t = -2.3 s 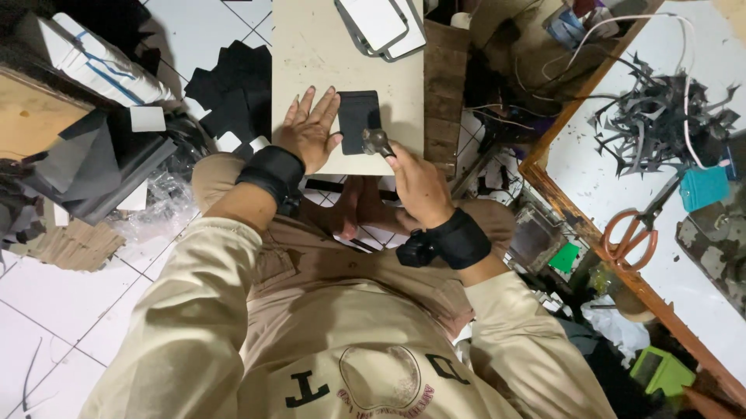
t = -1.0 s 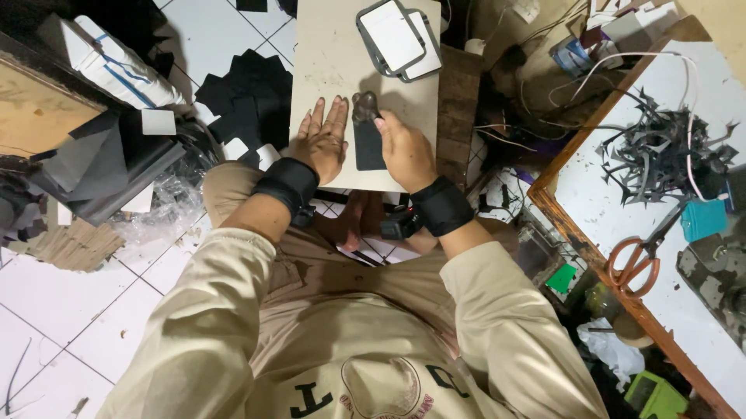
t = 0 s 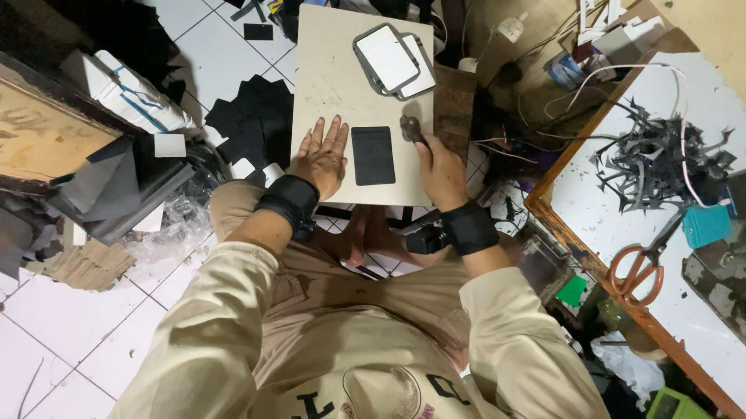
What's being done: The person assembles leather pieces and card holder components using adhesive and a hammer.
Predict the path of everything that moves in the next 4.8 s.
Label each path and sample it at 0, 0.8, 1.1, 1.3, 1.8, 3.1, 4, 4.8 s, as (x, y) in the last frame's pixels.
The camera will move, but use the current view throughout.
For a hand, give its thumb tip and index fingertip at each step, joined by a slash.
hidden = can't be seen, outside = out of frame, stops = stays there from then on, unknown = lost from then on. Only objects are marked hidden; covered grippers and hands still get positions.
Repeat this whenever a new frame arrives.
small metal hammer: (414, 132) (423, 158) (423, 157) (421, 155) (419, 153) stops
right hand: (418, 145)/(421, 137) (427, 174)/(436, 162) (426, 174)/(434, 161) (425, 171)/(432, 159) (421, 169)/(432, 155) stops

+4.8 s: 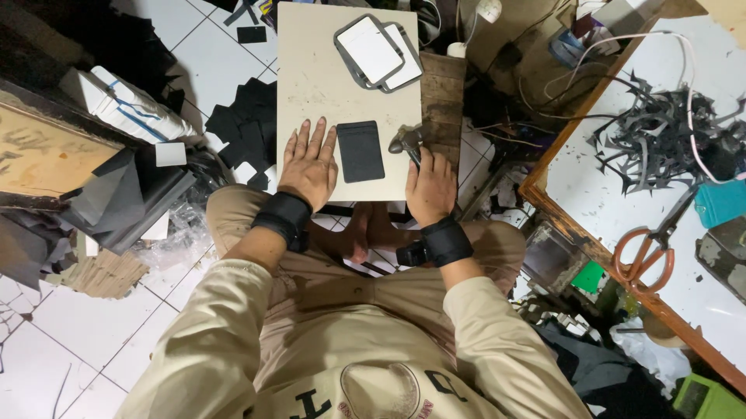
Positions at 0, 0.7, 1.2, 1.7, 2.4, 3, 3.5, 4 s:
black leather card holder: (360, 151) (360, 151) (360, 151) (362, 150) (369, 165) (349, 153) stops
left hand: (333, 164)/(330, 128) (333, 162)/(331, 128) (332, 162)/(331, 127) (353, 167)/(334, 120) (352, 164)/(346, 134) (333, 147)/(324, 119) (342, 166)/(328, 123) (343, 165)/(327, 122)

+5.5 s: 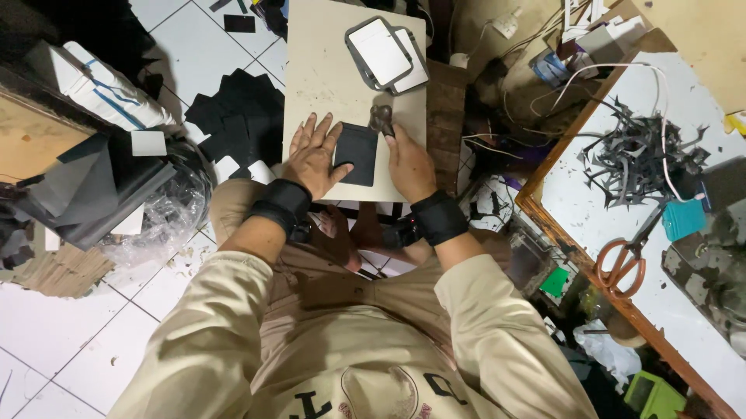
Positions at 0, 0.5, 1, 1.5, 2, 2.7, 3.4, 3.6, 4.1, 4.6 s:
small metal hammer: (385, 123) (366, 120) (346, 121) (350, 141) (354, 163) (368, 160) (385, 153) (386, 154) (398, 153) (400, 154)
left hand: (350, 166)/(337, 123) (350, 169)/(333, 121) (348, 169)/(326, 116) (355, 188)/(327, 111) (351, 195)/(330, 114) (355, 193)/(332, 121) stops
right hand: (391, 136)/(393, 124) (372, 134)/(373, 125) (353, 133)/(353, 123) (357, 154)/(357, 142) (362, 174)/(362, 160) (373, 174)/(374, 162) (387, 167)/(390, 156) (388, 166)/(391, 155) (398, 167)/(407, 154) (400, 170)/(409, 157)

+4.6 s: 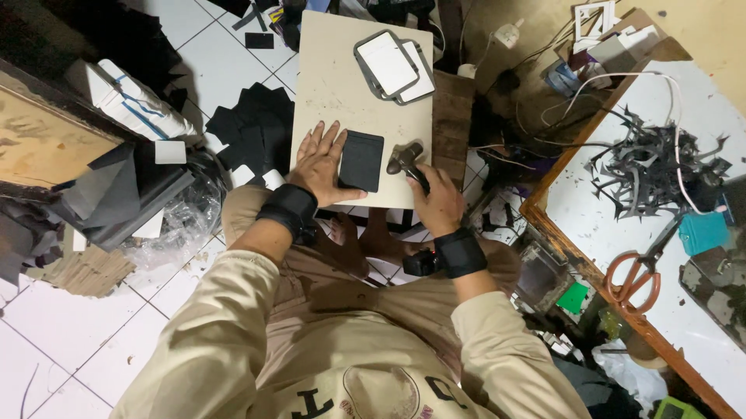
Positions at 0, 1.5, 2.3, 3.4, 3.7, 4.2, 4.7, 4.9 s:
small metal hammer: (409, 164) (406, 159) (410, 164) (409, 167) (406, 164) (408, 166) (416, 149) (416, 161)
black leather card holder: (361, 161) (362, 167) (270, 103) hidden hidden hidden hidden hidden
white panel with grey leather border: (386, 64) (386, 64) (386, 64) (386, 64) (391, 78) (396, 77) (396, 147) (381, 186)
left hand: (362, 199)/(341, 131) (360, 186)/(349, 123) (244, 113)/(238, 107) (368, 89)/(355, 60) (384, 87)/(364, 53) (380, 83)/(368, 56) (374, 143)/(365, 139) (364, 180)/(356, 173)

